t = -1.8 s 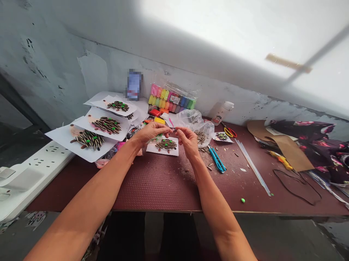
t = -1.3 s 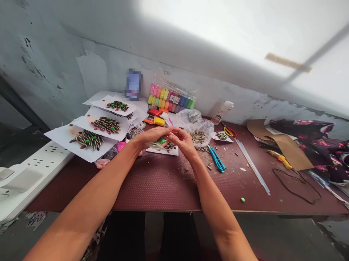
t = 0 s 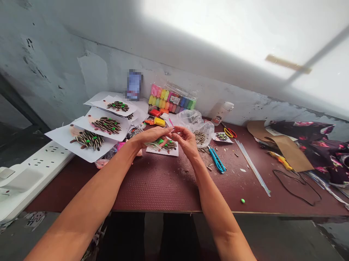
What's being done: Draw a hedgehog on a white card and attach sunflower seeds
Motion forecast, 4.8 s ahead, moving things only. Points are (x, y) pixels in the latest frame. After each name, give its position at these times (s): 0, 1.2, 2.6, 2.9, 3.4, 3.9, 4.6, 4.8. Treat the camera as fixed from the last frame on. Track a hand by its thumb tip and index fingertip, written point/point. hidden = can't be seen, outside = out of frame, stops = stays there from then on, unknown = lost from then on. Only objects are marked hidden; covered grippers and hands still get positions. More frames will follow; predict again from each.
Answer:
small bag of green clay: (159, 142) (160, 139) (158, 138) (158, 138) (158, 137) stops
orange craft tool: (163, 144) (164, 140) (161, 138) (161, 138) (161, 138) (161, 138) (160, 137) (166, 142)
left hand: (175, 129)/(168, 145) (175, 132)/(169, 140) (172, 129)/(169, 136) (171, 131)/(169, 137) (170, 131)/(168, 137) (169, 130)/(166, 138) (168, 128)/(167, 135) (167, 127)/(168, 130)
right hand: (171, 134)/(171, 128) (176, 130)/(175, 136) (173, 143)/(171, 144) (173, 143)/(169, 143) (173, 145)/(170, 144) (174, 146)/(170, 144) (176, 146)/(171, 144) (176, 142)/(173, 141)

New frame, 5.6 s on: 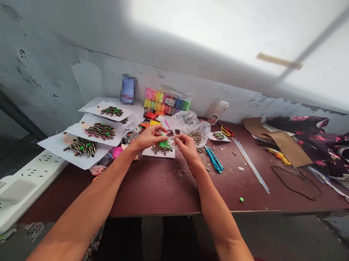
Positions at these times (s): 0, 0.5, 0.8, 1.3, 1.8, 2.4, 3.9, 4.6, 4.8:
white card with seed hedgehog: (159, 150) (159, 150) (159, 150) (160, 148) (159, 149) (161, 149) (163, 145) (165, 140) (165, 138)
small bag of green clay: (164, 144) (184, 161) (188, 163) (184, 164) stops
orange craft tool: (182, 161) (194, 170) (196, 173) hidden hidden hidden (193, 168) stops
left hand: (171, 139)/(167, 134) (149, 132)/(152, 131) (146, 138)/(151, 136) (148, 138)/(150, 139) (147, 137)/(152, 139) (146, 137)/(149, 139) (150, 134)/(152, 135) (153, 132)/(153, 131) (155, 130)/(153, 128)
right hand: (174, 139)/(174, 140) (185, 149)/(183, 153) (185, 153)/(180, 154) (175, 143)/(173, 141) (174, 144)/(172, 143) (178, 144)/(174, 142) (177, 140)/(175, 139) (178, 133)/(176, 138) (178, 133)/(175, 138)

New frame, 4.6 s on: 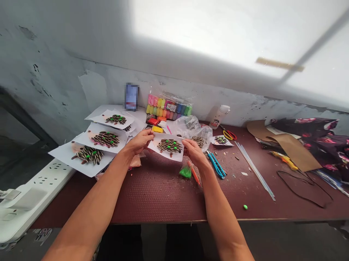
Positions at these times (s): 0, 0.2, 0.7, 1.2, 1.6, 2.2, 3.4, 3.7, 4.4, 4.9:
white card with seed hedgehog: (167, 146) (167, 145) (165, 136) (143, 142) (134, 143) (110, 134) (103, 135) (102, 135) (102, 135) (105, 140)
left hand: (155, 138)/(155, 137) (157, 137)/(155, 135) (142, 116)/(157, 119) (111, 132)/(126, 121) (98, 137)/(116, 124) (126, 152)/(130, 158) (121, 153)/(128, 159) (122, 154)/(128, 159) (109, 155)/(115, 155) (90, 151)/(108, 144)
right hand: (179, 140)/(178, 144) (179, 140)/(176, 144) (178, 137)/(177, 137) (158, 143)/(157, 145) (146, 148)/(148, 151) (128, 137)/(133, 140) (127, 139)/(126, 135) (128, 139)/(127, 135) (124, 134)/(123, 134) (127, 137)/(132, 137)

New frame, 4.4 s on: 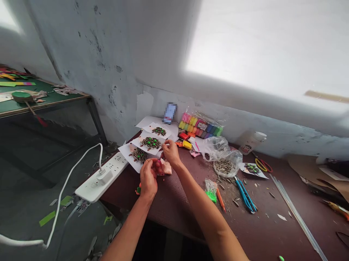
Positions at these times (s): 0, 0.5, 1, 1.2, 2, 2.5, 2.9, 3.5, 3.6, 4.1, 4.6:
white card with seed hedgehog: (149, 143) (154, 148) (150, 162) (148, 160) (147, 142) stops
left hand: (154, 160)/(157, 161) (140, 154)/(153, 151) (135, 151)/(146, 145) (133, 148)/(146, 143) (132, 154)/(145, 150) (137, 155)/(149, 152) (139, 155)/(149, 154) (142, 157)/(151, 157) (144, 157)/(152, 158) (169, 155)/(171, 157) (188, 150)/(188, 151)
right hand: (162, 145)/(163, 145) (168, 149)/(171, 150) (163, 163)/(164, 166) (160, 160)/(161, 164) (158, 143)/(159, 145) (162, 147)/(162, 148) (161, 149)/(161, 150) (163, 151)/(163, 154) (165, 153)/(165, 156) (179, 158)/(179, 160) (189, 165)/(186, 167)

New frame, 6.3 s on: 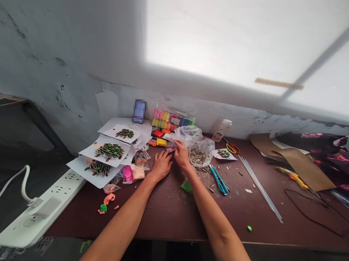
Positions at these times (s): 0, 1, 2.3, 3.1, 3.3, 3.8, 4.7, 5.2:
blank white card: hidden (167, 150) (169, 163) (168, 163) (168, 163) (167, 163) (169, 173) (171, 173)
left hand: (171, 163)/(175, 156) (160, 152)/(159, 148) (158, 158)/(160, 157) (156, 155)/(155, 158) (155, 155)/(156, 157) (151, 164)/(155, 161) (159, 166)/(164, 165) (163, 167)/(164, 164)
right hand: (177, 148)/(171, 140) (170, 162)/(167, 162) (180, 159)/(180, 160) (180, 158)/(182, 160) (181, 157)/(181, 158) (182, 163)/(179, 162) (182, 167)/(176, 166) (184, 164)/(178, 164)

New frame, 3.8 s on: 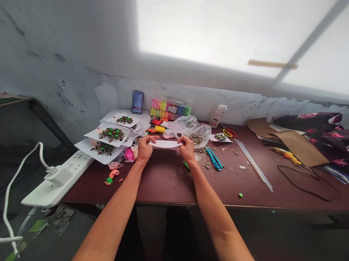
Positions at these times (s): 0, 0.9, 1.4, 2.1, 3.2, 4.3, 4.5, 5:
blank white card: (165, 144) (168, 155) (170, 155) (169, 156) (168, 157) (171, 156) stops
left hand: (151, 146)/(154, 143) (159, 149)/(163, 149) (162, 151)/(164, 149) (164, 152)/(166, 151) (163, 152)/(166, 149) (168, 156)/(168, 149) stops
right hand: (180, 145)/(177, 143) (180, 149)/(174, 149) (182, 147)/(176, 147) (174, 151)/(167, 147) (173, 153)/(168, 149) (176, 151)/(171, 147) (177, 151)/(173, 149) (183, 149)/(180, 149)

